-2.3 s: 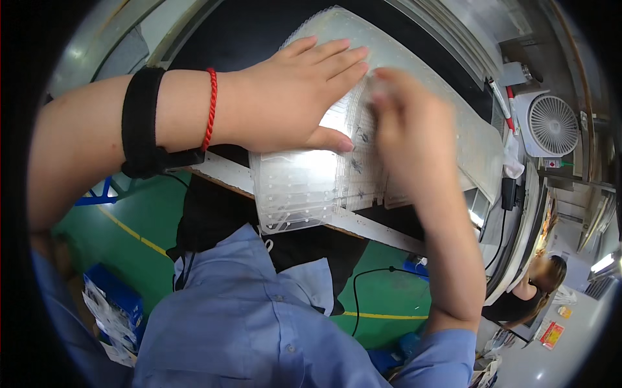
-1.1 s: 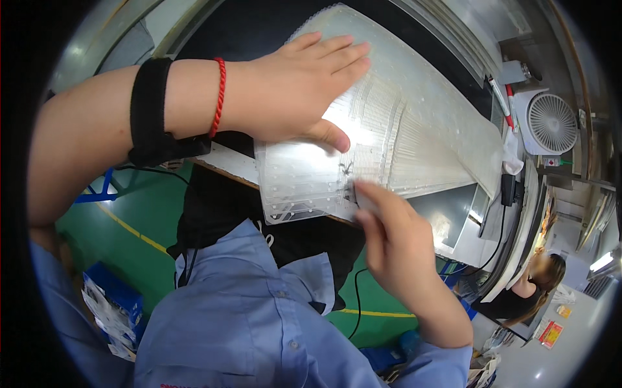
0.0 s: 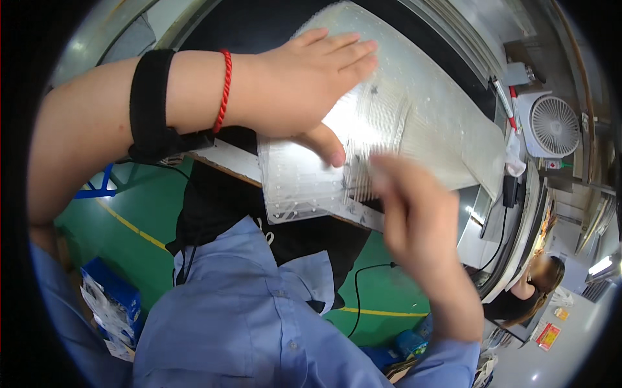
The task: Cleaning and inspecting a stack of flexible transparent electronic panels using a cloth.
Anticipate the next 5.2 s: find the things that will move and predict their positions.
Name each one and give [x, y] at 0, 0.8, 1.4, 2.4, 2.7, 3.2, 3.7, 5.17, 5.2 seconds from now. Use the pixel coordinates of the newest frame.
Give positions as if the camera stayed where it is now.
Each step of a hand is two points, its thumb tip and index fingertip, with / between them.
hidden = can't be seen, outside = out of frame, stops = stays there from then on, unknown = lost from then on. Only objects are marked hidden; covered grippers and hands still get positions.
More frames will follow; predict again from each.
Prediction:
small white scraper block: [381, 175] [363, 138] [412, 121] [407, 136] [407, 143] [388, 211] [425, 107] [384, 181] [381, 200]
right hand: [380, 188]/[378, 159] [369, 170]/[373, 134] [403, 133]/[410, 112] [402, 143]/[407, 124] [402, 151]/[404, 138] [394, 199]/[390, 193] [414, 114]/[411, 104] [384, 194]/[392, 169] [377, 211]/[385, 186]

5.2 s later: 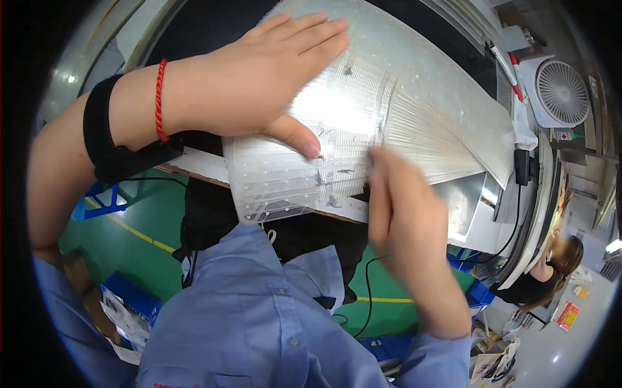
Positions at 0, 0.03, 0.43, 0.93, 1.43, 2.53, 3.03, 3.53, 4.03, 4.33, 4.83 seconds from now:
small white scraper block: [372, 167] [371, 189] [366, 204] [374, 133] [348, 185] [338, 130] [340, 169] [349, 167] [385, 124] [370, 188] [374, 168]
left hand: [300, 147]/[348, 33] [299, 147]/[346, 33] [301, 157]/[345, 35] [301, 155]/[347, 33] [300, 149]/[345, 35] [304, 141]/[351, 34] [303, 143]/[342, 33] [300, 149]/[349, 33] [300, 148]/[344, 37] [306, 144]/[353, 33] [312, 142]/[346, 32]
right hand: [374, 182]/[380, 152] [368, 202]/[374, 172] [373, 213]/[366, 191] [375, 149]/[372, 124] [352, 193]/[344, 170] [338, 138]/[340, 121] [342, 182]/[343, 167] [347, 178]/[350, 169] [375, 146]/[373, 129] [373, 193]/[367, 172] [368, 182]/[370, 158]

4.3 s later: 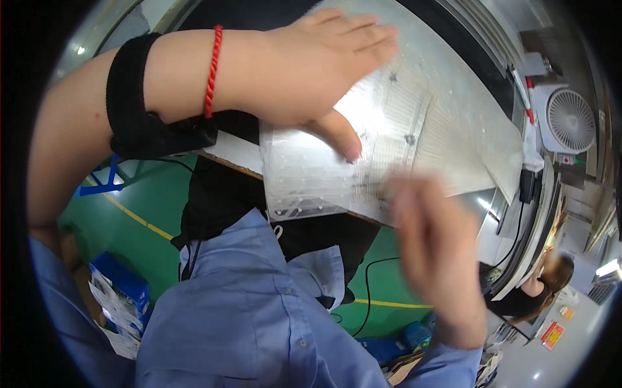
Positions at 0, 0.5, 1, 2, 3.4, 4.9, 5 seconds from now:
small white scraper block: [400, 194] [401, 174] [405, 218] [419, 219] [411, 158] [385, 199] [387, 188]
right hand: [402, 199]/[399, 178] [394, 187]/[398, 165] [393, 227]/[402, 205] [405, 228]/[415, 206] [388, 169]/[398, 149] [384, 185]/[384, 167] [389, 176]/[387, 159]

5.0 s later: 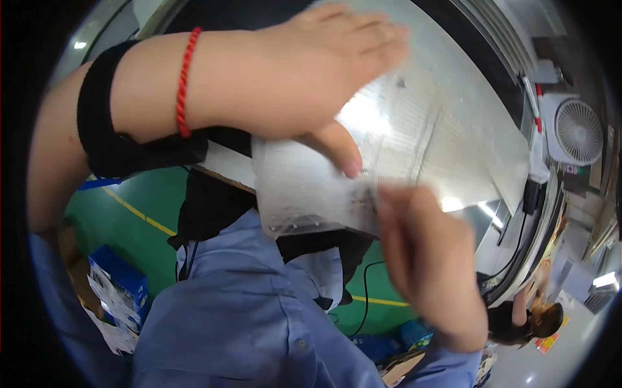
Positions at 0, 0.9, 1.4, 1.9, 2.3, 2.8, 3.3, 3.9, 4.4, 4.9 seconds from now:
small white scraper block: [389, 204] [398, 185] [411, 133] [378, 223] [438, 177] [383, 209] [431, 139] [422, 144] [413, 198] [365, 201]
left hand: [328, 158]/[404, 46] [327, 152]/[403, 45] [321, 142]/[399, 42] [333, 160]/[403, 45] [330, 158]/[403, 46] [332, 169]/[400, 44] unknown
right hand: [392, 190]/[390, 173] [402, 187]/[403, 174] [400, 161]/[400, 148] [378, 218]/[382, 200] [415, 181]/[422, 165] [387, 211]/[399, 200] [405, 170]/[416, 156] [392, 166]/[404, 146] [394, 206]/[413, 173] [372, 212]/[379, 174]

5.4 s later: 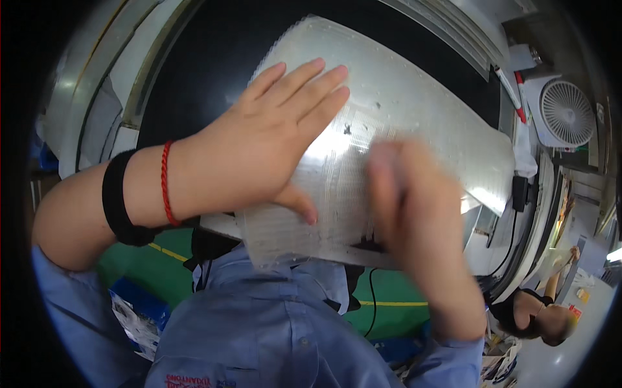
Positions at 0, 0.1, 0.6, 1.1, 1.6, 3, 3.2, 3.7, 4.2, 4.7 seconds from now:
small white scraper block: [389, 165] [383, 137] [370, 200] [371, 188] [399, 169] [464, 226] [516, 214] [465, 242] [470, 248] [470, 248]
white cloth: [524, 154] [524, 154] [524, 154] [524, 154] [524, 154] [524, 154] [524, 154] [524, 154] [519, 137] [535, 141]
right hand: [367, 170]/[374, 162] [366, 162]/[375, 155] [366, 185]/[374, 175] [362, 196]/[370, 185] [387, 164]/[394, 157] [450, 225]/[460, 207] [513, 208]/[513, 203] [474, 230]/[474, 224] [517, 145]/[527, 138] [539, 136]/[542, 132]

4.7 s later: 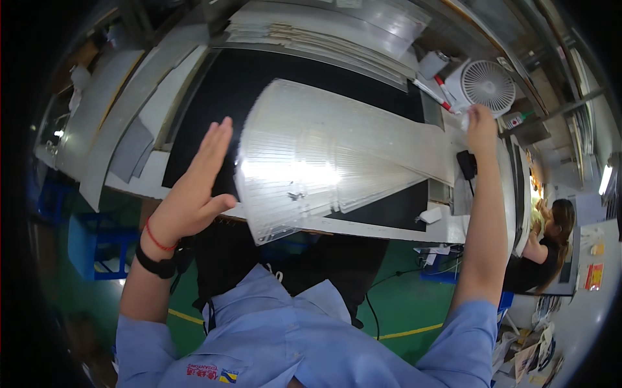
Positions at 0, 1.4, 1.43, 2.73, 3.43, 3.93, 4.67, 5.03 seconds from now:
white cloth: [466, 119] [277, 224] [273, 265] [293, 205] [290, 226] [314, 191] [308, 202] [325, 169]
right hand: [469, 114]/[471, 110] [318, 221]/[301, 215] [312, 245]/[294, 242] [312, 211]/[307, 203] [312, 239]/[296, 233] [336, 197]/[324, 170] [334, 210]/[319, 190] [350, 169]/[339, 147]

